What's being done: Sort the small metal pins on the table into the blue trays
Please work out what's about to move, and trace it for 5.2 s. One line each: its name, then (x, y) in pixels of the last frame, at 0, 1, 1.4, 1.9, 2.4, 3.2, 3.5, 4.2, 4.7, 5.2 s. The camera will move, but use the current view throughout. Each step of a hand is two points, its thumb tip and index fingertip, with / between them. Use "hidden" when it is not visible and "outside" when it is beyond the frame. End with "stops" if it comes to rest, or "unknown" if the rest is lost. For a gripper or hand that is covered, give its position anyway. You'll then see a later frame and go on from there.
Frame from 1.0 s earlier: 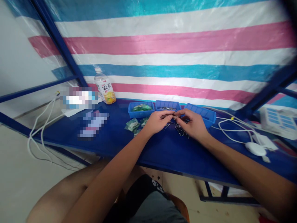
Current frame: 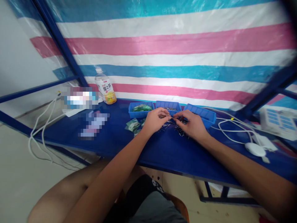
pile of small metal pins: (177, 126) (177, 126) (177, 126) (177, 126) (177, 126) (170, 124) (171, 123) (176, 127) stops
left hand: (171, 119)/(169, 115) (170, 118)/(173, 116) (172, 118)/(170, 115) (172, 118)/(172, 109) (169, 113)/(169, 109) (168, 112)/(168, 109) (167, 112)/(168, 108) (171, 120)/(173, 114) (170, 115)/(169, 112) (172, 116)/(173, 116)
right hand: (176, 119)/(174, 118) (173, 120)/(173, 118) (175, 120)/(172, 118) (174, 119)/(172, 119) (175, 112)/(177, 118) (172, 126)/(167, 126) (173, 123)/(168, 119) (176, 115)/(177, 113) (177, 114)/(176, 111) (174, 118)/(172, 118)

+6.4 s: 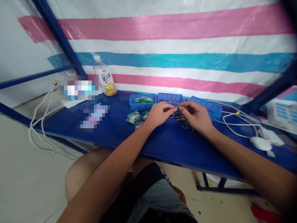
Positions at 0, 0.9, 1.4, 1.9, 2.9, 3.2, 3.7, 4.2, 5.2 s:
pile of small metal pins: (181, 120) (181, 120) (181, 120) (181, 120) (173, 115) (175, 116) (178, 118) stops
left hand: (177, 109)/(177, 110) (173, 109)/(175, 108) (174, 109)/(176, 108) (174, 111)/(174, 96) (167, 110)/(172, 103) (169, 109)/(174, 105) (172, 110)/(178, 109) (173, 111)/(174, 110) (173, 108)/(177, 105)
right hand: (180, 108)/(178, 106) (176, 112)/(174, 110) (180, 109)/(178, 107) (177, 113)/(176, 115) (177, 118)/(171, 117) (178, 114)/(173, 111) stops

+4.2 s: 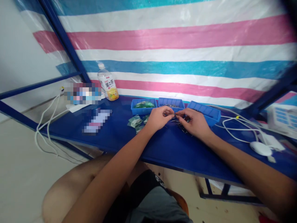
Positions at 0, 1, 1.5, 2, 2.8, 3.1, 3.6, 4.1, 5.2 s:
pile of small metal pins: (179, 123) (179, 123) (179, 123) (179, 123) (173, 121) (178, 120) (170, 120) (178, 122) (178, 122)
left hand: (173, 116)/(174, 114) (173, 113)/(177, 110) (173, 113)/(171, 112) (174, 115)/(172, 111) (165, 107)/(169, 102) (165, 107)/(169, 102) (166, 107)/(169, 103) (166, 108)/(169, 104) (173, 112)/(172, 110)
right hand: (179, 117)/(176, 116) (177, 118)/(175, 117) (176, 120)/(174, 118) (178, 118)/(175, 117) (172, 126)/(163, 121) (167, 131)/(159, 125) (173, 124)/(169, 123) (179, 117)/(174, 108) (177, 117)/(174, 113)

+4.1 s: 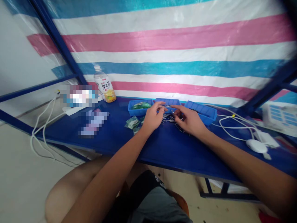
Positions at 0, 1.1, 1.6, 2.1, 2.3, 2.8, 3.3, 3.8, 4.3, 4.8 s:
left hand: (163, 108)/(166, 104) (171, 113)/(169, 111) (171, 114)/(166, 110) (173, 116)/(171, 107) (173, 115)/(171, 107) (169, 120)/(170, 116) (167, 120)/(170, 116) (166, 120)/(170, 116) (168, 116)/(170, 108) (172, 116)/(174, 113)
right hand: (176, 117)/(171, 108) (174, 118)/(171, 113) (175, 117)/(173, 117) (174, 118)/(174, 118) (173, 117)/(173, 117) (180, 107)/(178, 111) (174, 118)/(172, 117) (174, 121)/(170, 119) (173, 114)/(174, 109) (173, 113)/(175, 112)

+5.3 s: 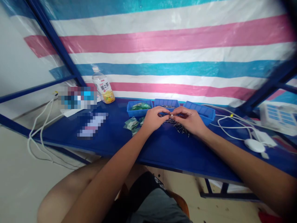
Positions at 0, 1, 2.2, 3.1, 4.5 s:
pile of small metal pins: (178, 125) (178, 125) (178, 125) (177, 124) (171, 125)
right hand: (172, 117)/(171, 116) (172, 117)/(171, 115) (176, 106)/(177, 105) (185, 140)/(179, 125) (174, 118)/(170, 114)

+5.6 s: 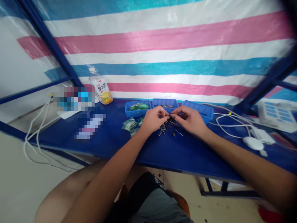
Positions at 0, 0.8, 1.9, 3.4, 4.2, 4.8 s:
left hand: (168, 118)/(164, 117) (170, 116)/(167, 111) (169, 113)/(169, 112) (168, 113)/(169, 113) (169, 115)/(171, 113) (170, 117)/(172, 113)
right hand: (173, 115)/(172, 114) (172, 117)/(170, 118) (186, 102)/(184, 109) (173, 129)/(170, 129) (177, 116)/(172, 115) (175, 118)/(171, 117)

